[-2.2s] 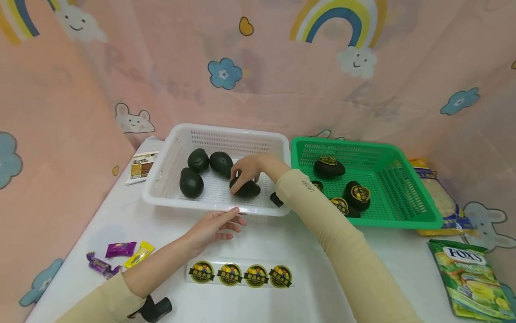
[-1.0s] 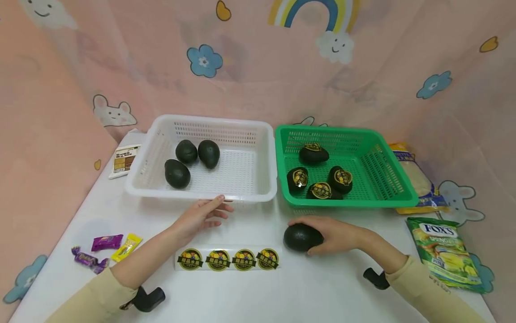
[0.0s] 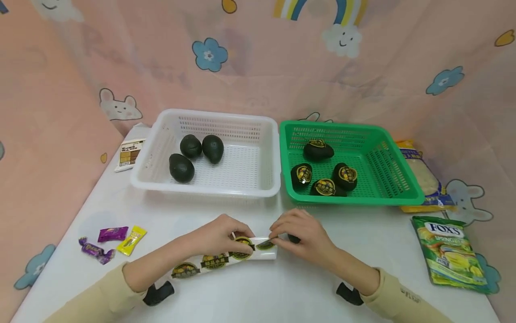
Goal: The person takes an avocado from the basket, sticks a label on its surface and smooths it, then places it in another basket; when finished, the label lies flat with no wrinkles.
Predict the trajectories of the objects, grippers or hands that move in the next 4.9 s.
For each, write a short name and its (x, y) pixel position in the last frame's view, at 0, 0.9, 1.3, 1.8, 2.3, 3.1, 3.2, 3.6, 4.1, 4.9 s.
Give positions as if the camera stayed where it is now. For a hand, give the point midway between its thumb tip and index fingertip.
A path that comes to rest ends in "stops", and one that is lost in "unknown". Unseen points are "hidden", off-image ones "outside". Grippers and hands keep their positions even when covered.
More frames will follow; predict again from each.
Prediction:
dark green avocado: (295, 238) (306, 232) (306, 233) (299, 235) (312, 187) stops
dark green avocado: (213, 148) (213, 148) (213, 148) (213, 148) (213, 148) (212, 149) (212, 149) (216, 166) (299, 232) (298, 228)
round black and yellow label: (267, 244) (306, 232) (304, 233) (292, 234) hidden hidden hidden hidden hidden hidden
round black and yellow label: (214, 260) (214, 239) (214, 239) (214, 239) (214, 239) (214, 239) (214, 239) (214, 239) (214, 239) (218, 235)
round black and yellow label: (185, 270) (189, 237) (189, 237) (189, 237) (189, 237) (189, 237) (189, 237) (189, 237) (189, 237) hidden
white label backing strip: (226, 256) (225, 241) stops
left hand: (254, 252) (299, 233) (297, 229) (296, 231) (303, 191) (237, 201) (238, 202) (237, 201) (238, 199) (231, 239)
right hand: (275, 238) (318, 234) (317, 230) (309, 208) (309, 207) (213, 140) (210, 145) (211, 171) (291, 235) (280, 232)

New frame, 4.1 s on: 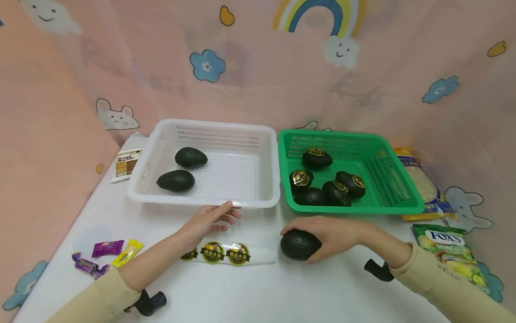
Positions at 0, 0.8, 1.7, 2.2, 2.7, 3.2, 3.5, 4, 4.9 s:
dark green avocado: (301, 244) (300, 240) (304, 237) (304, 237) (304, 237) (305, 236) (306, 234) (296, 245) (322, 182)
round black and yellow label: (238, 254) (238, 251) (245, 251) (261, 237) (288, 235) (301, 237) (301, 233) (287, 243) (329, 180)
round black and yellow label: (213, 252) (216, 247) (217, 261) (213, 264) (213, 257) stops
round black and yellow label: (189, 253) hidden (190, 269) (185, 272) (185, 263) stops
left hand: (236, 209) (230, 251) (226, 263) (232, 259) (279, 238) (290, 242) (296, 238) (294, 243) (301, 204)
right hand: (293, 247) (281, 244) (251, 248) (270, 236) (298, 231) (314, 240) (303, 240) (309, 218) (303, 217)

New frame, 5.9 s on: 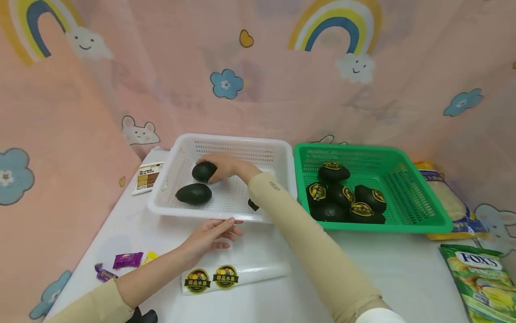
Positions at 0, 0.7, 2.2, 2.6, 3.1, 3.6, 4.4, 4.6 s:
dark green avocado: (206, 171) (307, 261) (322, 267) (322, 267) (322, 263) (321, 262) (330, 210) (340, 191)
round black and yellow label: (226, 276) (226, 276) (257, 255) (294, 262) (326, 258) (323, 261) (329, 208) (340, 187)
round black and yellow label: (198, 281) (198, 281) (199, 275) (203, 266) stops
left hand: (240, 223) (238, 222) (223, 275) (282, 263) (314, 266) (311, 269) (330, 215) (339, 193)
right hand: (205, 172) (300, 257) (268, 253) (300, 256) (333, 261) (326, 261) (324, 229) (318, 228)

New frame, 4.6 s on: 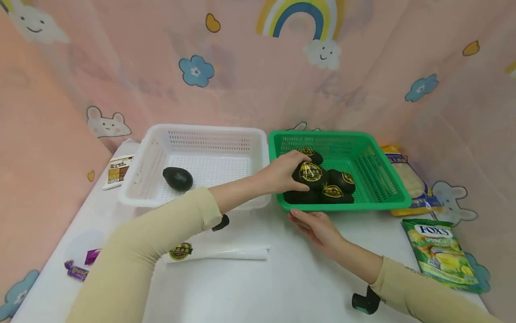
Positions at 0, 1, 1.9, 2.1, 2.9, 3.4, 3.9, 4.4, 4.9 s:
dark green avocado: (310, 175) (304, 161) stops
dark green avocado: (178, 179) (178, 179) (205, 173) (277, 215) (297, 232) (293, 223) stops
round black and yellow label: (310, 171) (305, 154) stops
round black and yellow label: (181, 250) (181, 250) (181, 250) (181, 250) (178, 257) (216, 252) (224, 243) (262, 244) (275, 238)
white label backing strip: (219, 253) (219, 253) (219, 253) (219, 253) (216, 258) (243, 255) (241, 266) (273, 278) (273, 278)
left hand: (310, 177) (206, 209) (206, 211) (204, 211) (184, 253) (214, 254) (211, 271) (233, 266) (268, 244)
right hand: (292, 212) (194, 174) (207, 178) (271, 219) (292, 235) (237, 252) (240, 241) (271, 238) (285, 235)

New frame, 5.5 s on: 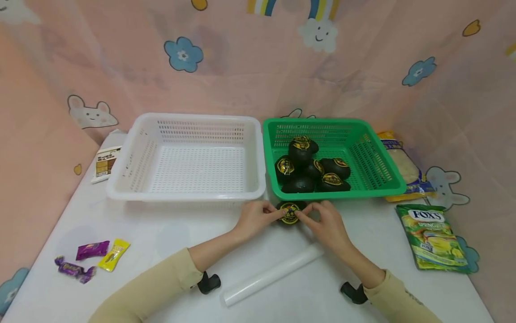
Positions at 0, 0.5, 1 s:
dark green avocado: (292, 213) (276, 226) hidden
round black and yellow label: (289, 213) (276, 228) hidden
left hand: (282, 216) (271, 219) unknown
right hand: (301, 216) (289, 224) unknown

